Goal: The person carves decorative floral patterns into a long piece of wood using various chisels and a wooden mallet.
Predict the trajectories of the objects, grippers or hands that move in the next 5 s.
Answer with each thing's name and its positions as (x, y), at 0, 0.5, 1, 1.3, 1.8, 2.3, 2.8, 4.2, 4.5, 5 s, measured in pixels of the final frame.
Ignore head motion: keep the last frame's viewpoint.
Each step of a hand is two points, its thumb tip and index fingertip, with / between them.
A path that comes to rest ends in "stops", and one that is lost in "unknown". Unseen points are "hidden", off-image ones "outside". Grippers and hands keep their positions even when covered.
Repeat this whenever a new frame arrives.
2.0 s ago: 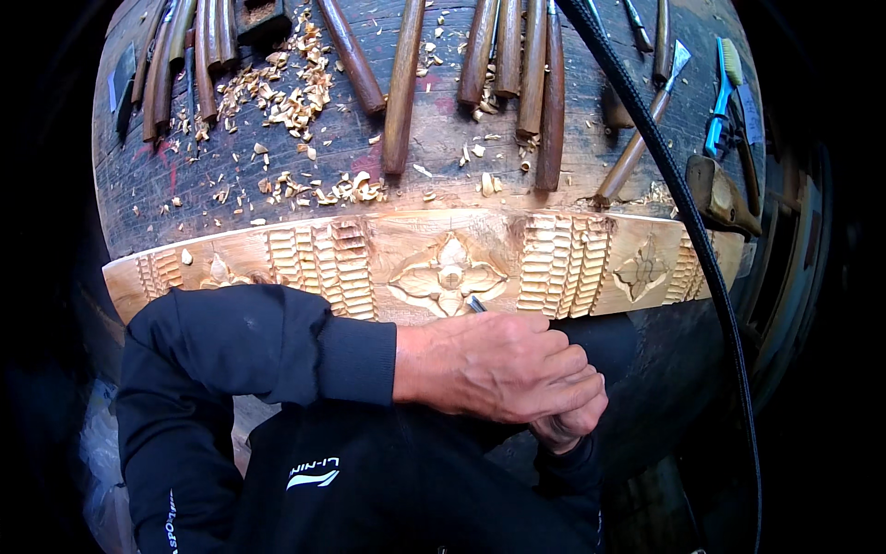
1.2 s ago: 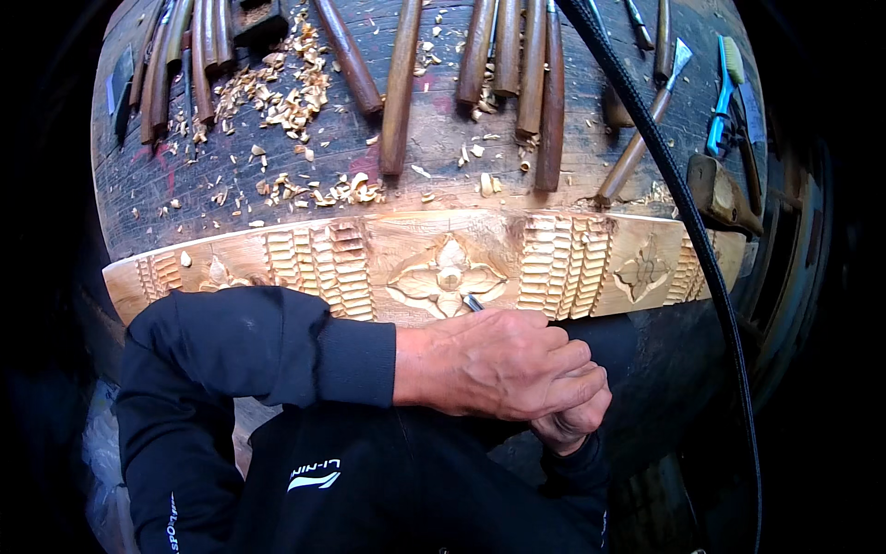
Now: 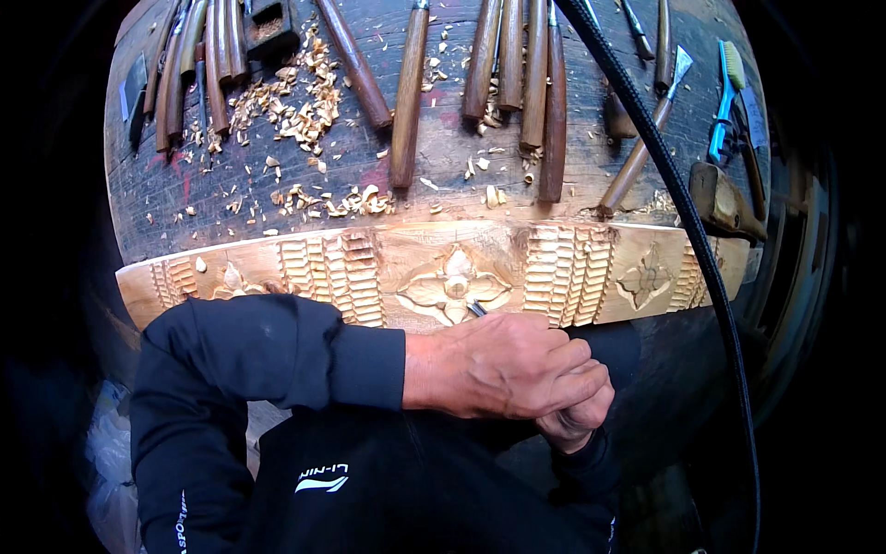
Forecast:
narrow steel carving gouge: (480, 312) (485, 312) (482, 337) (485, 323) (482, 315) (480, 314) (476, 310) (415, 395) (396, 395) (431, 375)
left hand: (562, 392)/(598, 370) (564, 394)/(596, 372) (569, 419)/(598, 407) (565, 406)/(602, 389) (569, 401)/(608, 381) (566, 396)/(601, 377) (570, 388)/(604, 367) (400, 368)/(438, 356) (393, 374)/(427, 365) (392, 396)/(427, 387)
right hand: (515, 378)/(539, 368) (521, 384)/(543, 372) (531, 414)/(536, 408) (522, 399)/(545, 387) (525, 383)/(545, 377) (520, 389)/(541, 374) (516, 379)/(542, 364) (382, 441)/(408, 424) (297, 464)/(348, 455) (297, 459)/(336, 441)

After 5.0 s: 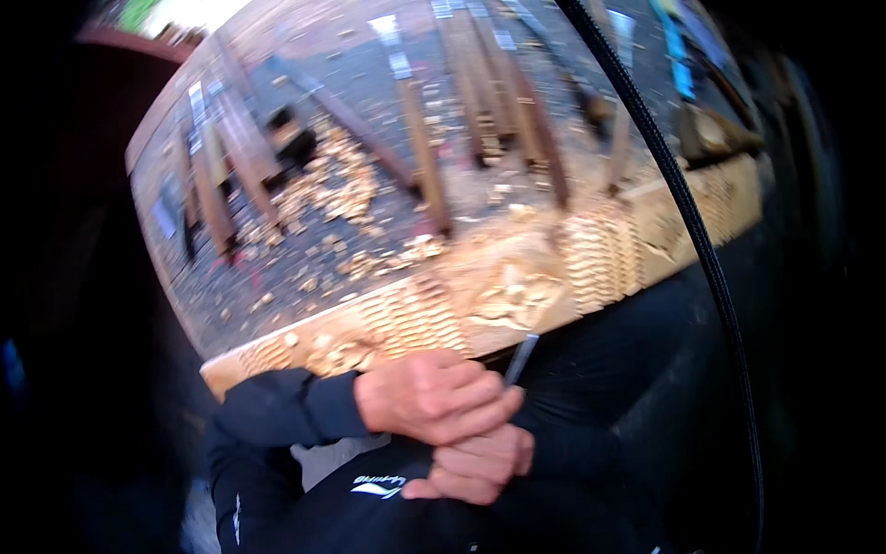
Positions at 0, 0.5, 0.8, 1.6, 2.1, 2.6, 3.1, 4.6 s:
narrow steel carving gouge: (511, 378) (523, 397) (507, 411) (510, 429) (509, 416) (481, 375) (475, 363) (472, 365)
left hand: (483, 407)/(510, 389) (508, 423)/(524, 404) (516, 427)/(523, 410) (520, 440)/(526, 431) (495, 438)/(510, 423) (461, 398)/(482, 386) (448, 392)/(483, 373) (440, 406)/(476, 374)
right hand: (412, 486)/(444, 462) (446, 507)/(476, 486) (483, 499)/(501, 495) (494, 491)/(498, 494) (451, 500)/(483, 489) (388, 481)/(439, 459) (384, 465)/(432, 436) (389, 437)/(410, 419)

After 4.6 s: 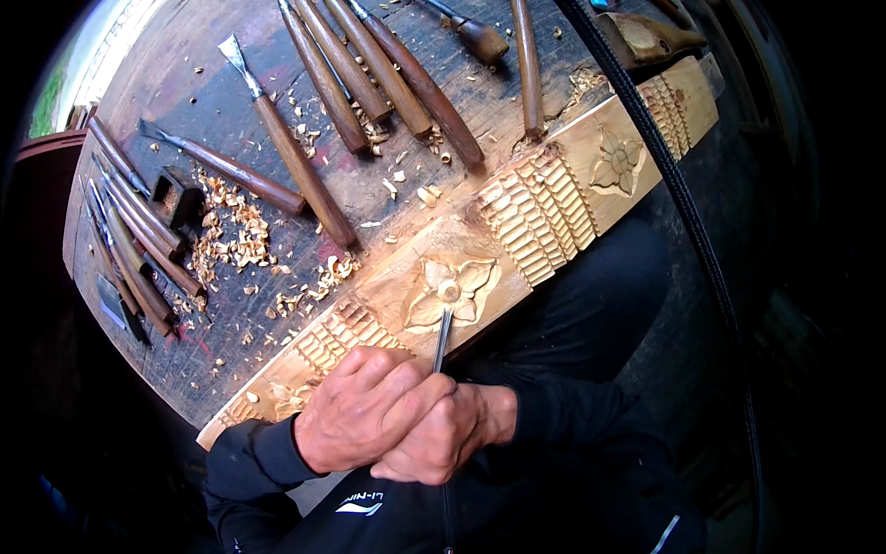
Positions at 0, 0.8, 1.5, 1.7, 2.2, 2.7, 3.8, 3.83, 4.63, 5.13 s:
right hand: (378, 461)/(392, 438) (382, 462)/(400, 435) (385, 465)/(408, 436) (388, 462)/(412, 435) (390, 474)/(410, 443) (389, 471)/(410, 438) (389, 459)/(412, 433) (389, 460)/(412, 433) (392, 475)/(416, 446) (394, 472)/(420, 443)

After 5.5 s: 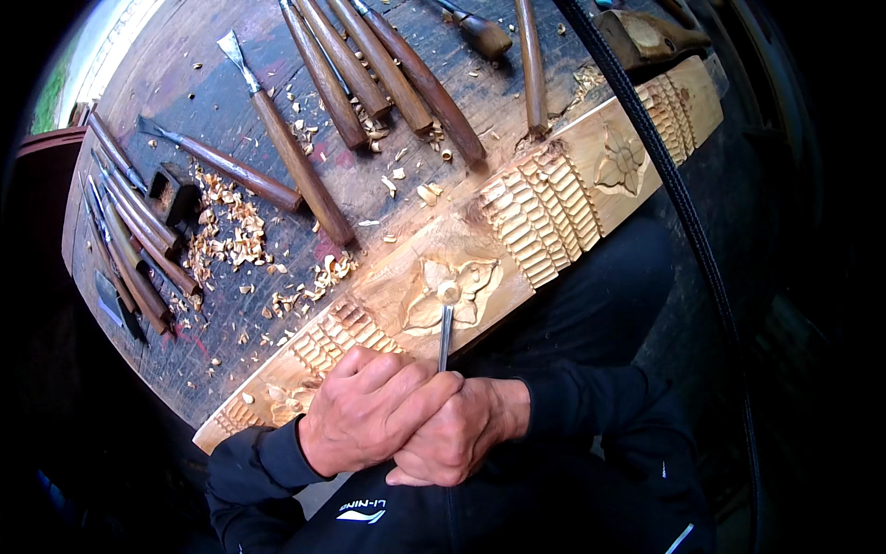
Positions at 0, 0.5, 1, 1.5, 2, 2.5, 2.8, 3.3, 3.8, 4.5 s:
narrow steel carving gouge: (443, 367) (452, 392) (421, 352) (353, 309) (360, 305) (360, 302) (360, 300) (419, 294) (400, 296) (404, 298)
left hand: (425, 418)/(452, 379) (424, 424)/(453, 397) (280, 472)/(263, 318) (273, 412)/(311, 298) stops
right hand: (392, 473)/(422, 443) (397, 490)/(436, 459) (269, 437)/(318, 419) (192, 338)/(230, 336) (210, 327)/(234, 326) (223, 326)/(234, 322) (219, 311)/(226, 312) (226, 293)/(237, 299) (237, 333)/(211, 277) (294, 385)/(251, 332)

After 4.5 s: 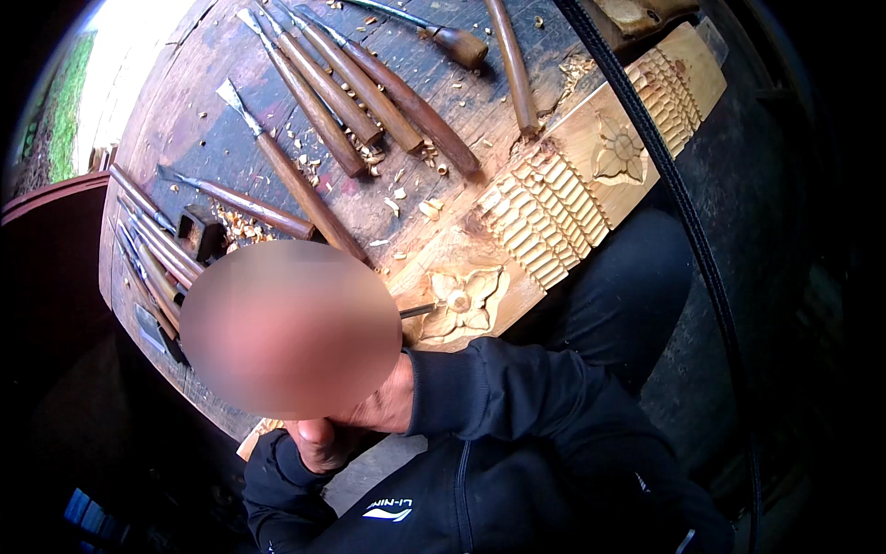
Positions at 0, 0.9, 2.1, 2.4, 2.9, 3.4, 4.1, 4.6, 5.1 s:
narrow steel carving gouge: (407, 313) (387, 316) (400, 314) (440, 386) (559, 267) (527, 269) (492, 161) (483, 188) (483, 186)
right hand: (316, 396)/(270, 353) (266, 358)/(220, 334) (258, 324)/(269, 325) (269, 428)/(290, 422) (598, 12)/(564, 119) (553, 16)/(511, 86) outside/(465, 63) outside/(457, 78) (455, 16)/(439, 95)

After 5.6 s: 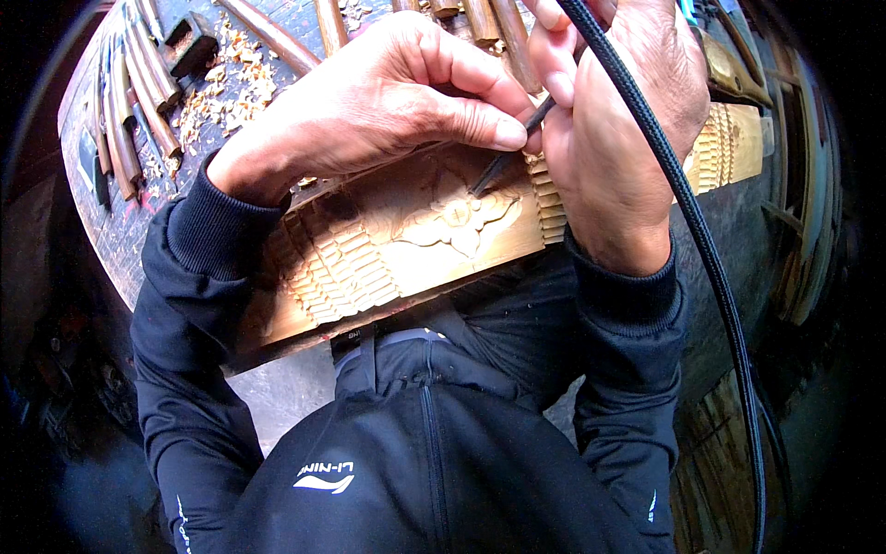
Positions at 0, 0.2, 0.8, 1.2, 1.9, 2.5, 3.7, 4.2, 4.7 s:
narrow steel carving gouge: (541, 114) (547, 114) (536, 122) (533, 129) (559, 120) (553, 116) (529, 121) (676, 149) (638, 85)
left hand: (492, 136)/(519, 121) (511, 138)/(530, 124) (516, 140)/(534, 128) (509, 152)/(525, 147) (506, 126)/(525, 134) (504, 160)/(510, 149) (498, 141)/(504, 139) outside (362, 11)/outside
right hand: outside/(566, 1) outside/(572, 10) outside/(580, 24) outside/(575, 27) outside/(598, 11) outside/(598, 11) outside/(589, 22) (729, 24)/(701, 18) (753, 39)/(691, 13)

